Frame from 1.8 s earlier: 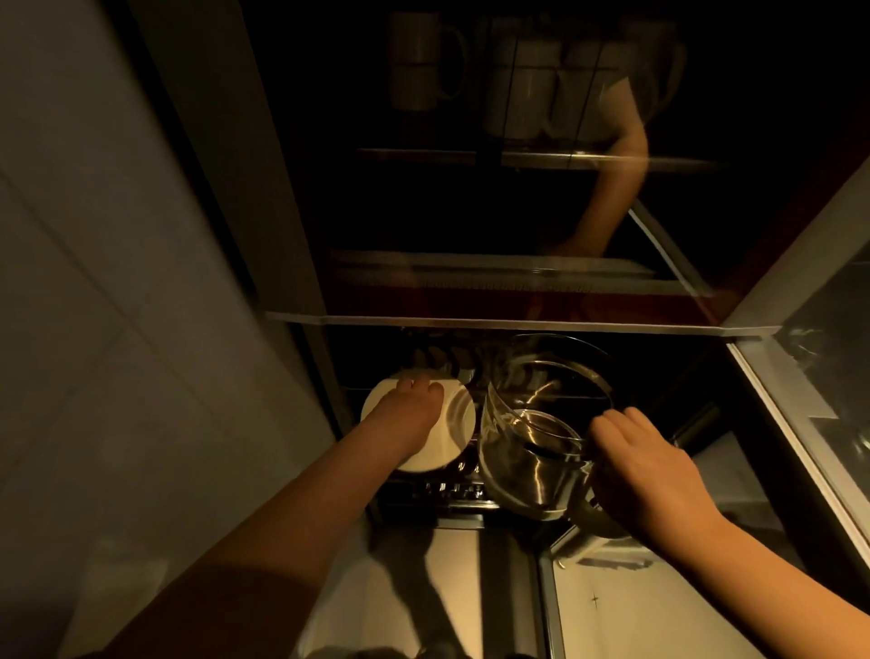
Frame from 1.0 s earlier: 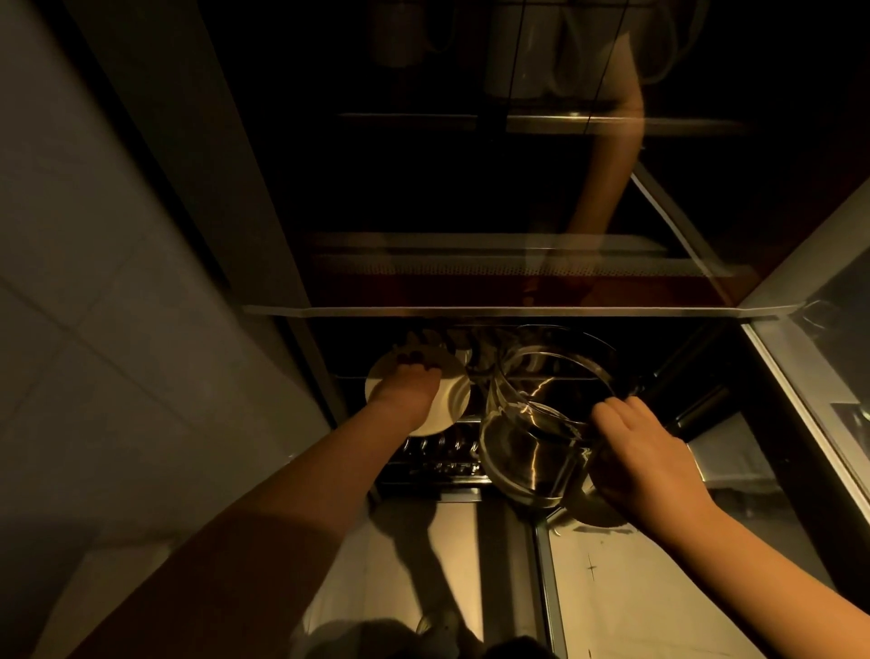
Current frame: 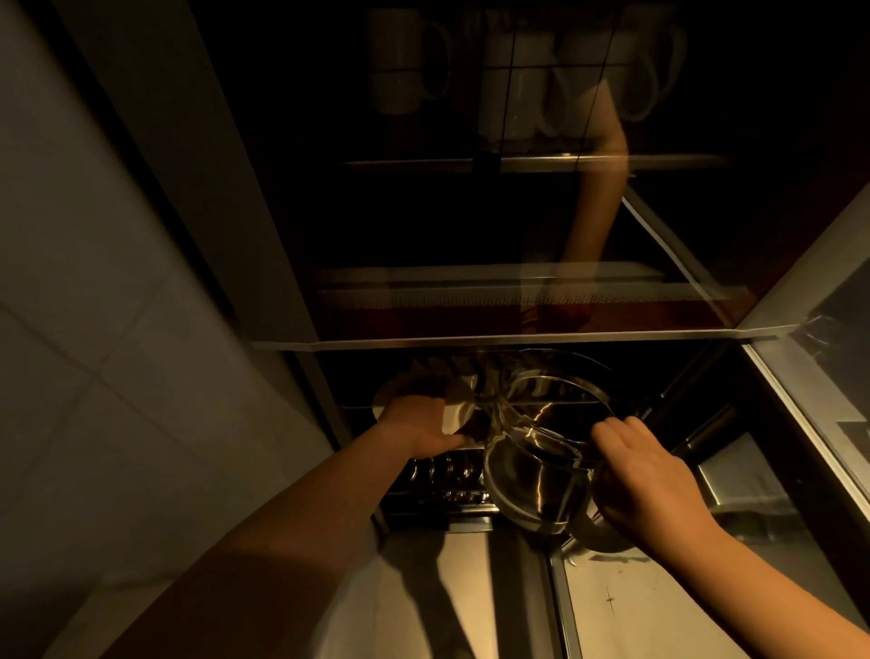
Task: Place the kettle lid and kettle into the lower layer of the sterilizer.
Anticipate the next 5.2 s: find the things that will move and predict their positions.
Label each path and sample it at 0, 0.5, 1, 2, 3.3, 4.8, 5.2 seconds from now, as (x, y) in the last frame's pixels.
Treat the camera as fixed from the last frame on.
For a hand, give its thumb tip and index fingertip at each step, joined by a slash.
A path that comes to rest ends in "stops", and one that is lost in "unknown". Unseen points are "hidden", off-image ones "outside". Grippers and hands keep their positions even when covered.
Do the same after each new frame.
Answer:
round cream kettle lid: (424, 404) (422, 396) (420, 391) (414, 366) stops
glass kettle with cream handle: (549, 450) (549, 461) (549, 463) (542, 477) (558, 491) (587, 594) (604, 577)
left hand: (470, 435)/(445, 412) (436, 433)/(455, 392) (436, 462)/(444, 407) (437, 462)/(425, 404) (553, 489)/(551, 452) (614, 476)/(596, 460) (598, 519)/(598, 462)
right hand: (600, 495)/(586, 451) (602, 504)/(590, 463) (603, 515)/(588, 467) (587, 526)/(574, 478) (595, 524)/(580, 485) (699, 644)/(668, 634) (667, 627)/(641, 600)

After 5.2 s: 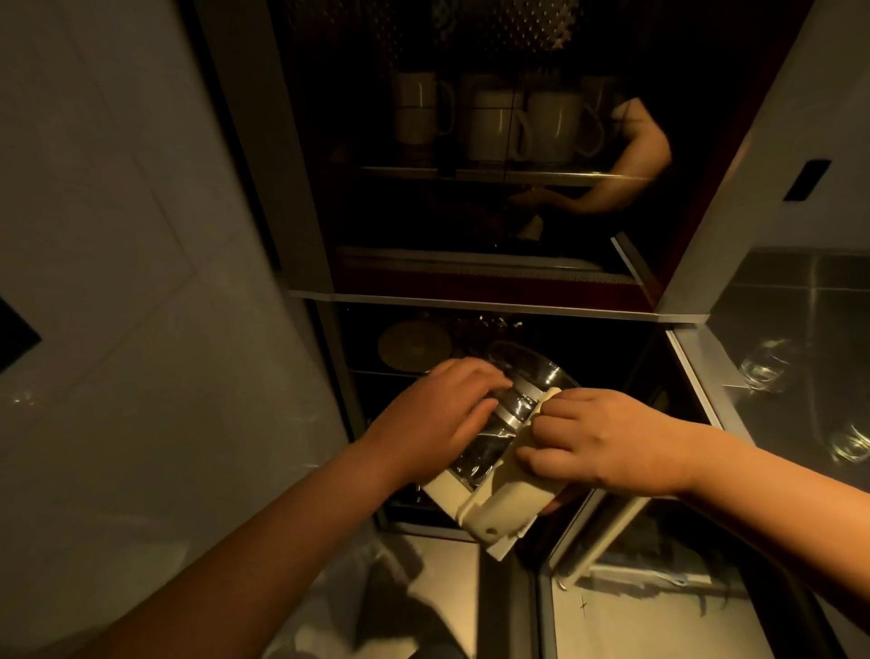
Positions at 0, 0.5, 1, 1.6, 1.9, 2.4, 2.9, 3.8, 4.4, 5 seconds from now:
glass kettle with cream handle: (498, 438) (503, 416) (519, 436) (527, 415) (525, 389) (527, 384) (532, 378) (526, 365) (505, 351) (504, 351)
left hand: (497, 396)/(510, 372) (491, 456)/(497, 406) (493, 412)/(522, 376) (524, 406)/(573, 378) (532, 397)/(576, 380) (538, 377)/(582, 369) (543, 371)/(584, 365) (530, 369)/(568, 357) (523, 416)/(538, 358) (525, 426)/(535, 363)
right hand: (534, 471)/(516, 447) (517, 432)/(523, 399) (555, 449)/(508, 388) (539, 437)/(542, 404) (546, 416)/(545, 399) (551, 409)/(549, 388) (553, 402)/(553, 384) (535, 404)/(559, 363) (517, 381)/(544, 348) (502, 423)/(537, 373)

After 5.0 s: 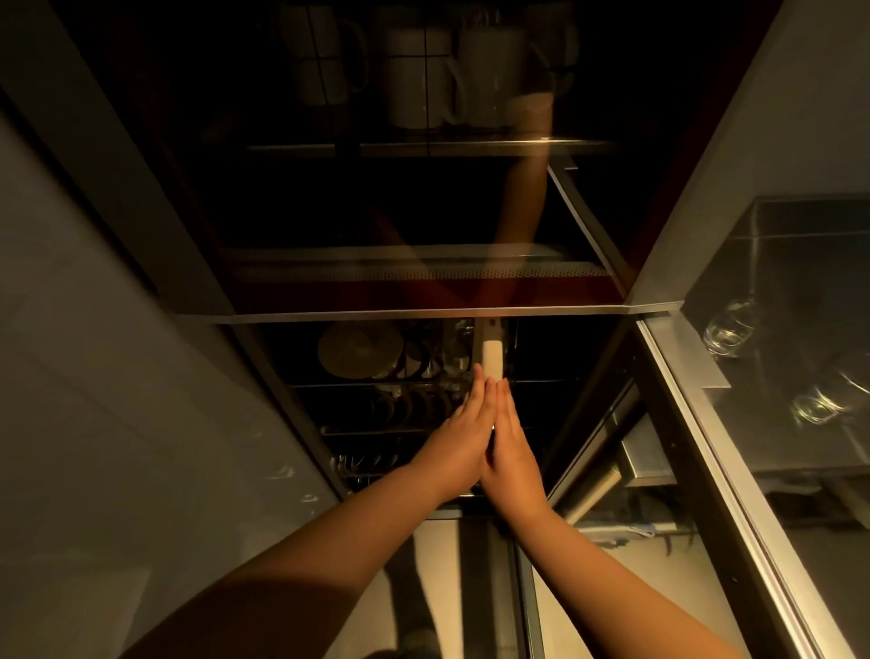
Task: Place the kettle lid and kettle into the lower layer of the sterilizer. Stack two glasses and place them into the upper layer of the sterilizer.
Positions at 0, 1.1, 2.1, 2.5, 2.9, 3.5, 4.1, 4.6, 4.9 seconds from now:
clear drinking glass: (731, 327) (731, 327) (731, 327) (731, 327) (731, 327) (739, 338) (790, 373) (778, 376) (769, 378)
clear drinking glass: (832, 391) (832, 391) (832, 391) (832, 391) (832, 391) (836, 390) outside (836, 341) (813, 350)
left hand: (489, 439)/(494, 370) (464, 414)/(487, 360) (838, 332)/(862, 266) (809, 336)/(822, 287) (780, 340)/(794, 301) (769, 346)/(766, 301) (819, 381)/(816, 327) (800, 382)/(794, 312) (790, 380)/(786, 311)
right hand: (462, 438)/(497, 378) (480, 412)/(485, 360) (843, 388)/(864, 312) (865, 380)/outside (839, 380)/outside (826, 378)/outside (860, 365)/outside (828, 339)/outside (805, 349)/(849, 298)

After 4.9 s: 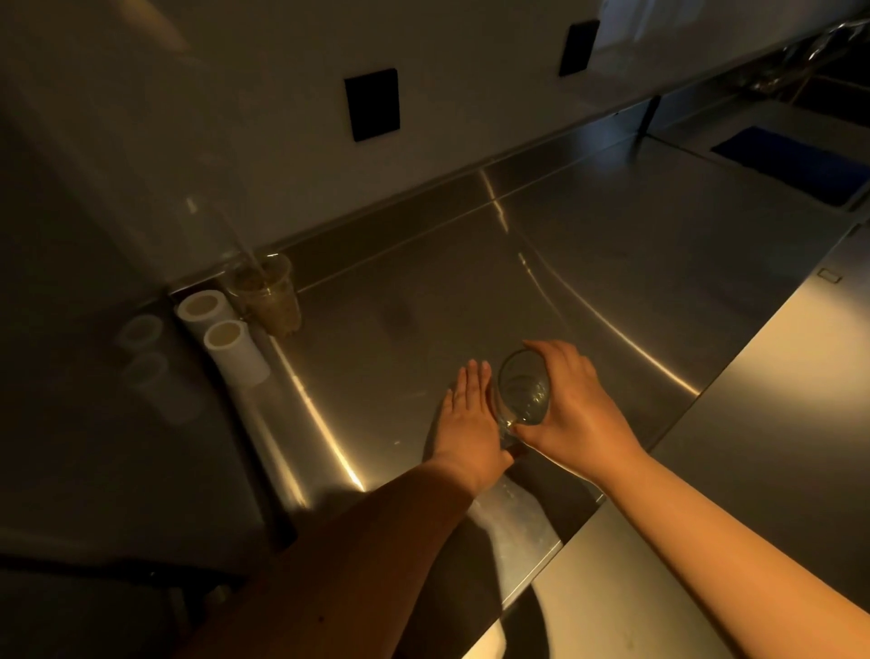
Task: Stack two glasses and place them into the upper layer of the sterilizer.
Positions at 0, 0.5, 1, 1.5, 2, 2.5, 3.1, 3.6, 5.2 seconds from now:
clear drinking glass: (502, 425) (500, 430) (508, 427) (516, 415) (516, 412) (547, 344) (783, 329) hidden hidden
clear drinking glass: (522, 390) (520, 394) (525, 392) (526, 389) (527, 384) (572, 304) hidden hidden hidden
left hand: (516, 438)/(480, 356) (522, 444)/(479, 362) (524, 440)/(482, 379) (523, 429)/(480, 394) (524, 421)/(484, 389) (586, 381)/(508, 296) unknown
right hand: (506, 426)/(523, 338) (504, 422)/(522, 342) (511, 428)/(535, 344) (502, 424)/(539, 343) (499, 415)/(541, 336) (529, 350)/(611, 236) unknown

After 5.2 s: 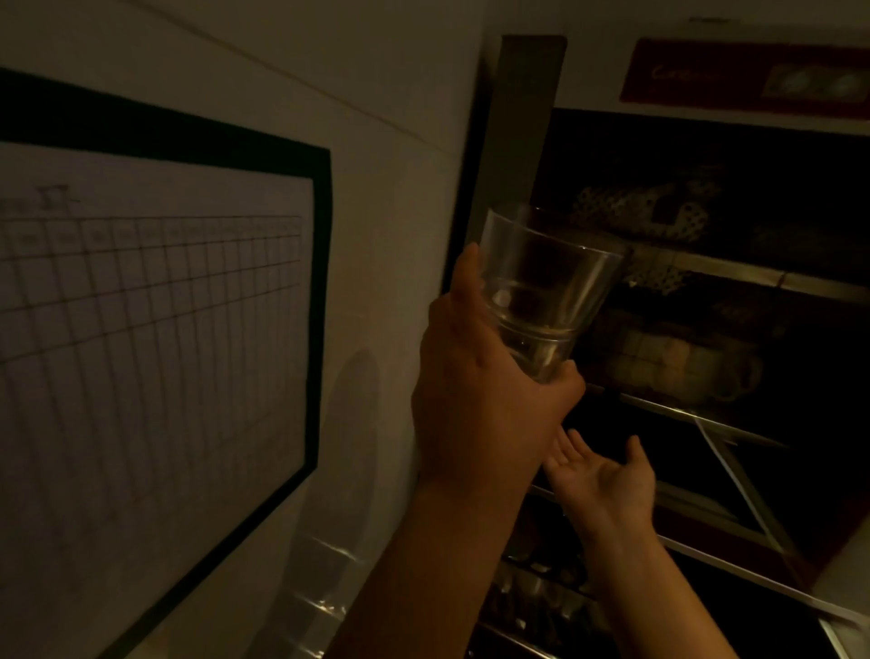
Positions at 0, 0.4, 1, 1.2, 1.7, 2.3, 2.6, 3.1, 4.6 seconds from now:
clear drinking glass: (529, 333) (493, 335) (484, 345) (478, 349) (473, 360) (422, 384) (415, 391) (390, 392) (378, 388)
clear drinking glass: (546, 279) (510, 279) (501, 286) (494, 291) (488, 302) (431, 322) (422, 325) (397, 328) (378, 321)
dark glass sterilizer door with red trim: (700, 312) (700, 312) (700, 312) (700, 312) (700, 312) (700, 312) (700, 312) (700, 312) (732, 340)
left hand: (584, 365)/(480, 241) (543, 370)/(441, 247) (541, 378)/(433, 254) (531, 385)/(423, 261) (526, 395)/(418, 271) (489, 421)/(362, 287) (483, 425)/(346, 292) (457, 426)/(316, 297) (460, 431)/(294, 287)
right hand: (621, 431)/(561, 428) (577, 474)/(529, 484) (558, 490)/(525, 495) (557, 488)/(524, 483) (564, 478)/(534, 490) (595, 537)/(615, 544) (512, 326)/(492, 251) (461, 271)/(443, 241) (481, 292)/(469, 263)

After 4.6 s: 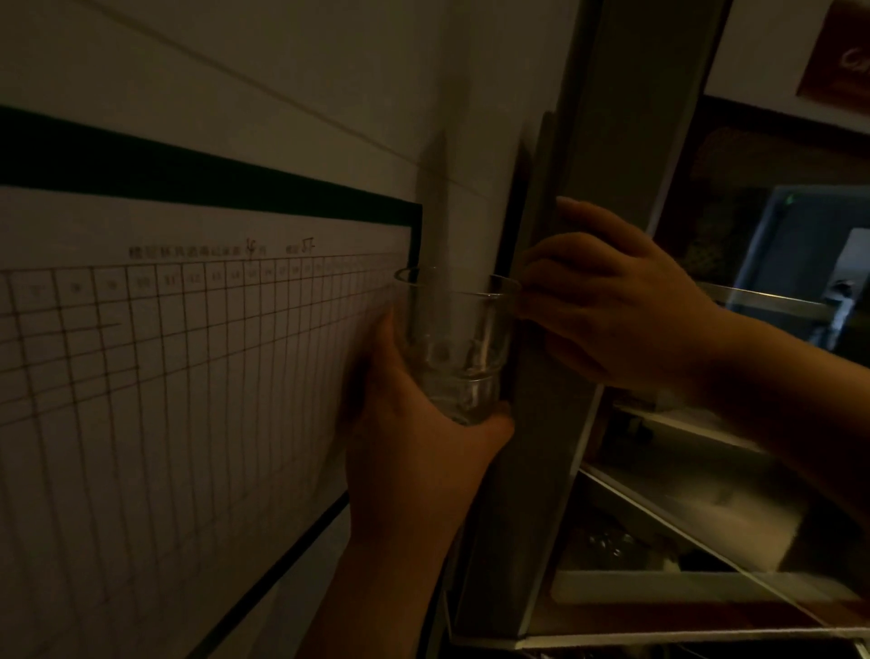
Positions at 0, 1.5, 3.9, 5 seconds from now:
clear drinking glass: (457, 382) (470, 367) hidden hidden
dark glass sterilizer door with red trim: (734, 353) (802, 334) outside outside
left hand: (519, 416)/(394, 306) (524, 384)/(434, 302) unknown
right hand: (534, 310)/(522, 289) (442, 194)/(477, 214) unknown

